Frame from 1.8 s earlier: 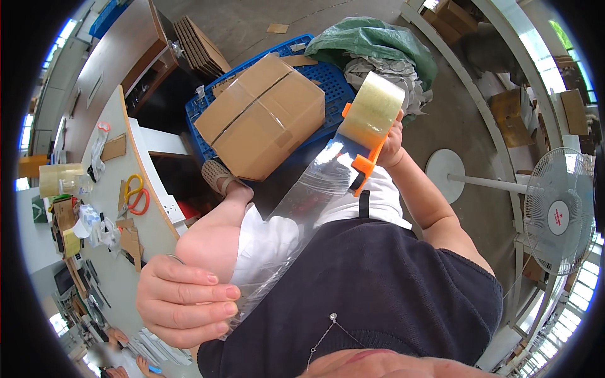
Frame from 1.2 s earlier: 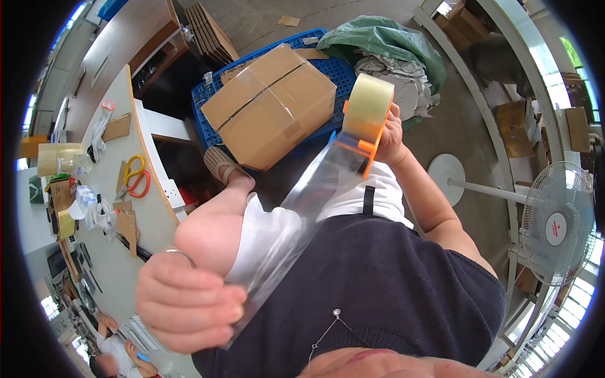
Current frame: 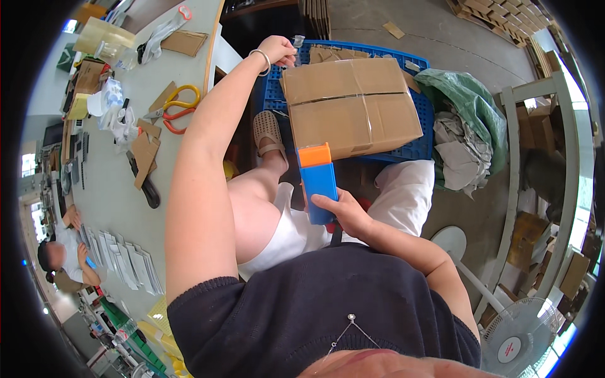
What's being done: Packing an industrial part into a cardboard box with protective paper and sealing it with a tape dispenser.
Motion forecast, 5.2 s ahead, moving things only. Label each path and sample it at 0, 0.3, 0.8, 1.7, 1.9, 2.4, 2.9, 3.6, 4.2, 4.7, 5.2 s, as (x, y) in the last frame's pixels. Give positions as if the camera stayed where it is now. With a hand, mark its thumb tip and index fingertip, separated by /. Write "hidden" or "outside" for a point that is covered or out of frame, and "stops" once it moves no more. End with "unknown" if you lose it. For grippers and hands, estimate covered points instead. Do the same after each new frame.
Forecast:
orange and blue tape dispenser: (319, 181) (304, 167) (290, 155) (298, 155) (307, 152) (300, 111) (357, 121) (437, 247) (457, 200) (414, 91) (349, 24)
long strip of clear tape: (301, 106) (289, 98) (287, 95) (289, 94) (293, 95) (283, 69) (338, 45) (315, 336) (288, 332) (317, 255) (201, 277)
left hand: (295, 50)/(293, 54) (286, 52)/(284, 55) (286, 60)/(283, 64) (290, 61)/(289, 72) (299, 73)/(287, 86) (259, 47)/(266, 52) (317, 11)/(327, 19) outside (166, 364)/(178, 358) (268, 353)/(279, 348) (159, 312)/(159, 290)
right hand: (315, 196)/(308, 192) (301, 177)/(295, 177) (286, 162)/(282, 164) (295, 158)/(288, 160) (305, 155)/(297, 155) (288, 109)/(281, 113) (357, 138)/(350, 133) (445, 248)/(449, 246) (454, 201)/(462, 195) (402, 121)/(422, 112) (342, 44)/(370, 43)

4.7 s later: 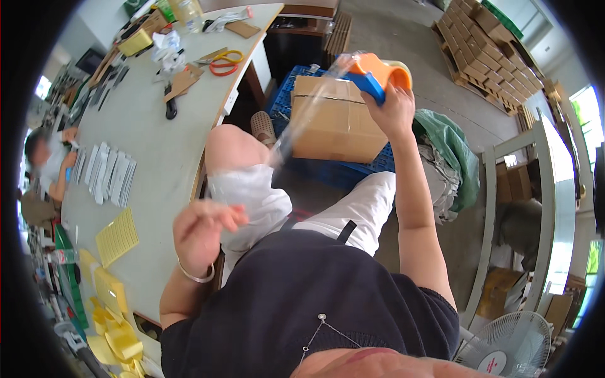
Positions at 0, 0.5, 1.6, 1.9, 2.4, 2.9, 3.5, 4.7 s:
orange and blue tape dispenser: (376, 77) (346, 41) (329, 116) (332, 121) (338, 126) (343, 132) (341, 138) (335, 146)
long strip of clear tape: (288, 142) (184, 159) (185, 175) (178, 175) (179, 180) (173, 171) (183, 171) (209, 250)
left hand: (208, 219)/(222, 216) (128, 172)/(141, 155) (145, 185)/(144, 181) (131, 182)/(126, 179) (145, 194)/(155, 184) (142, 179)/(138, 183) (156, 179)/(151, 172) (212, 291)/(211, 284)
right hand: (367, 95)/(382, 94) (338, 49)/(357, 57) (330, 120)/(335, 121) (333, 126)/(337, 127) (339, 132)/(343, 133) (344, 137)/(347, 136) (342, 143)/(346, 143) (335, 150)/(338, 152)

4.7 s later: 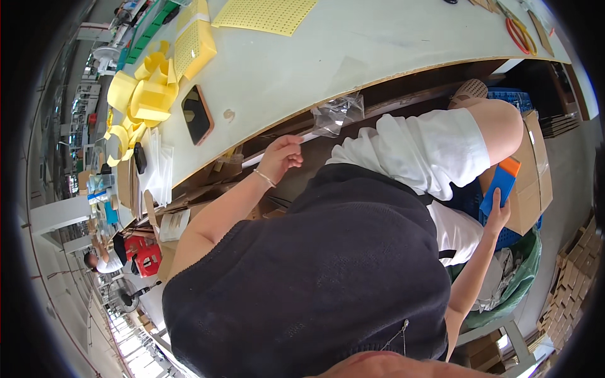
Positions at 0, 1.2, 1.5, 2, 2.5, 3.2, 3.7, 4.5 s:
orange and blue tape dispenser: (500, 186) (497, 201) (497, 201) (493, 195) (489, 198) (479, 210) (467, 211) (449, 167)
long strip of clear tape: (337, 113) (321, 119) (315, 114) (312, 119) (264, 132) hidden hidden hidden
left hand: (295, 144)/(301, 138) (299, 153)/(299, 155) (297, 161)/(293, 165) (274, 147)/(284, 154) (257, 134)/(256, 134) (260, 126)/(261, 127) (390, 128)/(399, 123) (553, 108)/(551, 107)
right hand: (498, 189)/(495, 190) (498, 201)/(494, 199) (497, 204)/(493, 199) (493, 198)/(488, 195) (489, 201)/(485, 198) (476, 214)/(474, 214) (452, 220)/(468, 215) (442, 177)/(437, 176)

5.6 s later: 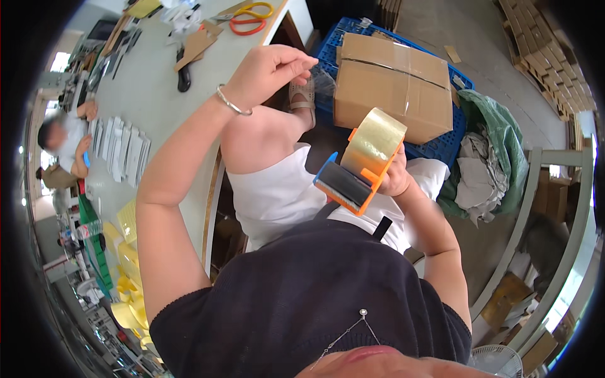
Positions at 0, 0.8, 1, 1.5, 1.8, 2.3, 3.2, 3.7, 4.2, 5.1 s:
orange and blue tape dispenser: (361, 163) (337, 202) (324, 221) (310, 230) (343, 196) (311, 194) (240, 169) (248, 160) (241, 173) (230, 159)
short scrap of clear tape: (323, 81) (210, 205) (224, 241) hidden hidden hidden hidden hidden hidden hidden
left hand: (304, 65)/(314, 62) (175, 212)/(175, 198) (214, 250)/(205, 234) (233, 248)/(234, 248) (238, 239)/(237, 243) unknown
right hand: (360, 165)/(355, 152) (339, 194)/(319, 185) (329, 204)/(308, 205) (314, 212)/(294, 225) (336, 200)/(318, 182) (306, 198)/(288, 192) (257, 208)/(236, 185) (265, 203)/(244, 177) (256, 208)/(235, 188) (250, 208)/(236, 185)

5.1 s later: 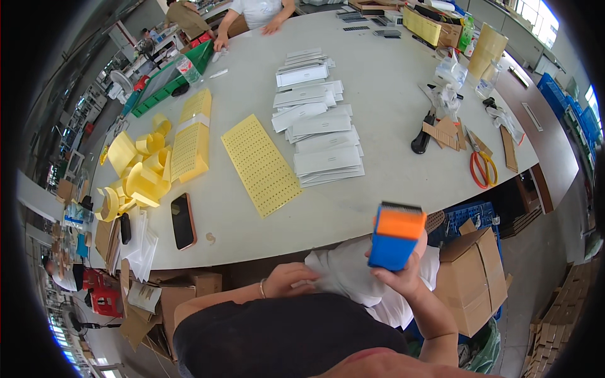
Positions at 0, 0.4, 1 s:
orange and blue tape dispenser: (396, 236) (347, 239) (331, 213)
left hand: (312, 285)/(314, 271) (339, 283)/(330, 220) (334, 257)/(306, 201)
right hand: (367, 275)/(376, 251) (345, 287)/(345, 250) (327, 253)/(352, 207)

